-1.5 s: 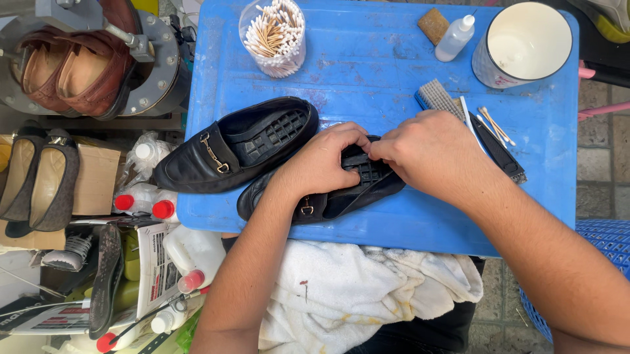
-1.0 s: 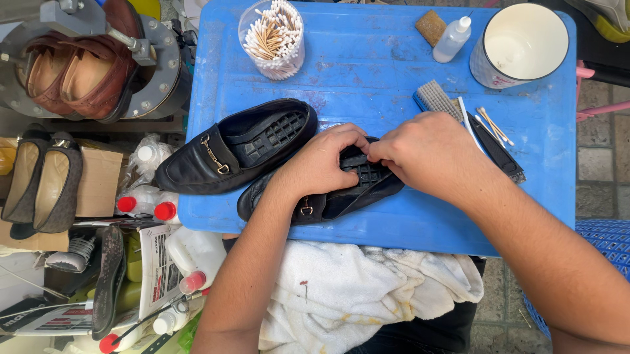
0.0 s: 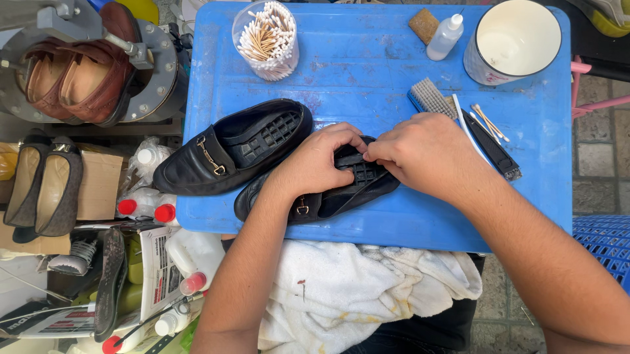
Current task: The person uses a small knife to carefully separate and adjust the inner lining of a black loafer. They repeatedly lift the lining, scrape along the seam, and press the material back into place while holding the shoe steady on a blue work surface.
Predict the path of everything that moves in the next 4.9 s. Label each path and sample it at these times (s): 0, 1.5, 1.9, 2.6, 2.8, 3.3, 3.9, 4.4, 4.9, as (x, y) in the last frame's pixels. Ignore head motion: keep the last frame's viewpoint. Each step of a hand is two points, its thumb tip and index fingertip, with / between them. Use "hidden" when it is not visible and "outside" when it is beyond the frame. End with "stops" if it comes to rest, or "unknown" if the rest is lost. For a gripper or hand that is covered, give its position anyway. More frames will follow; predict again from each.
left hand: (350, 176)/(362, 153) (361, 163)/(359, 150) (347, 157)/(335, 153) (359, 165)/(357, 149) (360, 167)/(361, 144) (348, 165)/(363, 145) (350, 163)/(363, 143) (349, 168)/(361, 143) (356, 171)/(361, 147)
right hand: (379, 163)/(373, 159) (380, 147)/(377, 141) (380, 147)/(377, 141) (381, 148)/(377, 140) (381, 147)/(377, 141) (380, 148)/(377, 142) (371, 154)/(377, 145) (370, 145)/(379, 144) (369, 147)/(380, 147)

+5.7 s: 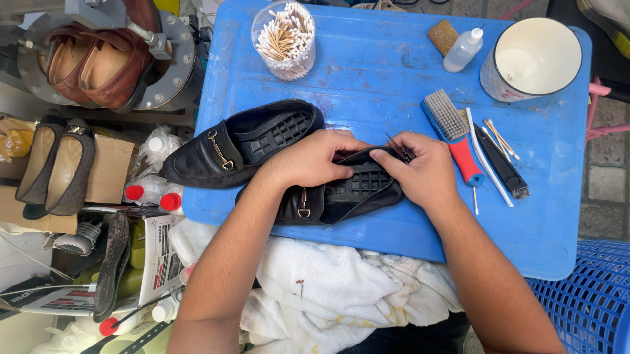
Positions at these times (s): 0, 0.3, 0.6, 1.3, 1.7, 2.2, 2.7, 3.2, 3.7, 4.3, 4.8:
left hand: (358, 177)/(378, 149) (364, 177)/(376, 152) (355, 175)/(381, 146) (364, 180)/(375, 149) (351, 167)/(374, 139) (357, 169)/(357, 151) (361, 167)/(354, 153) (352, 173)/(355, 158) (377, 169)/(346, 161) (362, 177)/(344, 163) (368, 170)/(344, 164)

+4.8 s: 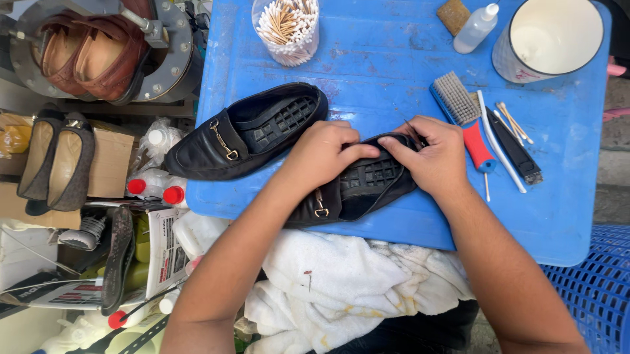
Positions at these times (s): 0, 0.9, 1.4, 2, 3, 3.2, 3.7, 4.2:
black loafer with gold buckle: (335, 187) (339, 187) (337, 186) (335, 186) (381, 135) (386, 142) (385, 155) (380, 171)
small dark metal cutting tool: (416, 136) (421, 141) (417, 139) (418, 142) (431, 148) (437, 153) (431, 146) (469, 181)
left hand: (376, 159)/(351, 153) (393, 163)/(357, 153) (387, 162)/(357, 154) (357, 182)/(370, 153) (376, 122)/(365, 91) (381, 134)/(371, 104) (360, 162)/(353, 157) (326, 132)/(319, 100)
right hand: (386, 141)/(397, 140) (389, 141)/(403, 143) (387, 141)/(401, 143) (387, 144)/(397, 141) (449, 160)/(410, 103) (424, 184)/(400, 112) (411, 170)/(393, 131) (430, 217)/(423, 156)

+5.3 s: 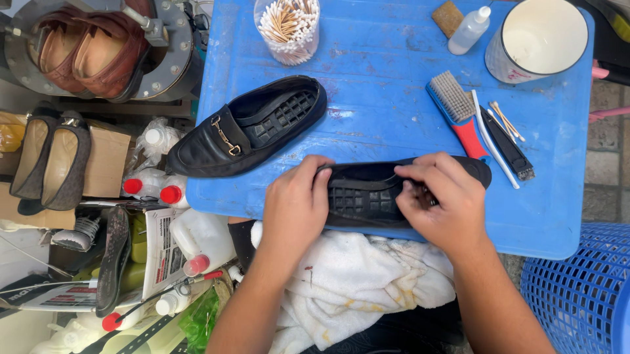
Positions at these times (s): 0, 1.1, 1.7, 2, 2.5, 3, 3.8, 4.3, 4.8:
black loafer with gold buckle: (396, 192) (355, 142) (354, 146) (355, 145) (357, 144) (357, 144) (381, 192) (382, 187) (384, 186)
small dark metal cutting tool: (425, 194) (372, 174) (376, 174) (377, 174) (378, 173) (381, 173) (400, 172) hidden hidden
left hand: (326, 169)/(327, 164) (311, 167)/(318, 151) (315, 187)/(314, 183) (320, 178)/(316, 178) (334, 163)/(330, 160) (332, 182)/(322, 184) (313, 190)/(330, 157) (321, 183)/(329, 157) (327, 181)/(324, 157)
right hand: (408, 182)/(403, 168) (357, 179)/(352, 162) (359, 177)/(350, 156) (359, 176)/(350, 158) (363, 172)/(352, 159) (366, 170)/(355, 159) (397, 183)/(382, 141) (353, 205)/(348, 195) (361, 199)/(345, 180)

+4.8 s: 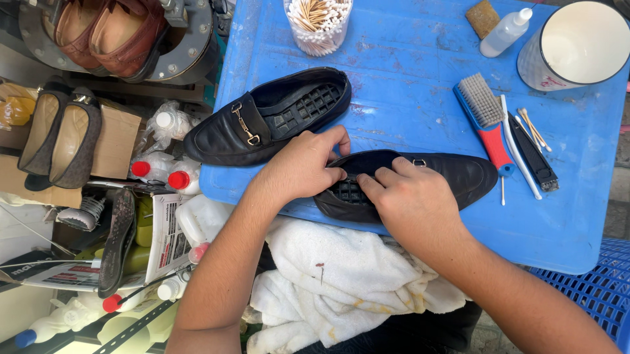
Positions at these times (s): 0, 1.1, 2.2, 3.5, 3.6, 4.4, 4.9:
black loafer with gold buckle: (404, 186) (410, 182) (406, 181) (407, 173) stops
left hand: (344, 176)/(343, 152) (347, 177)/(340, 156) (349, 179)/(355, 150) (349, 178)/(339, 160) stops
right hand: (379, 197)/(365, 177) (385, 195)/(367, 174) (376, 196)/(373, 184) stops

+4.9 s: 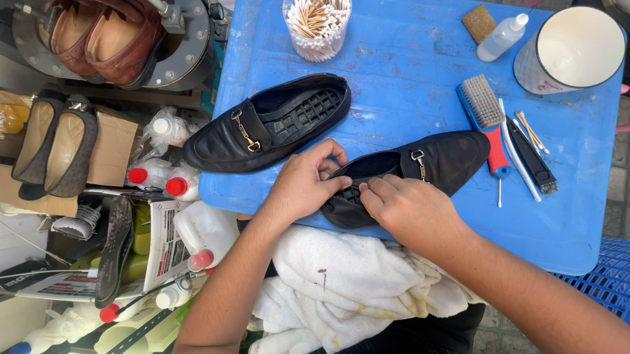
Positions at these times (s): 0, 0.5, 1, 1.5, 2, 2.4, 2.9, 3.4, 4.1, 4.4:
left hand: (348, 182)/(340, 166) (350, 182)/(340, 165) (352, 196)/(347, 161) (347, 183)/(346, 158) stops
right hand: (378, 204)/(371, 191) (382, 204)/(373, 188) (374, 208)/(379, 199) (368, 201)/(371, 194) (363, 196)/(369, 190) (364, 194)/(370, 189) (368, 197)/(377, 193) (367, 196)/(373, 190) (374, 205)/(375, 192) (395, 200)/(375, 180)

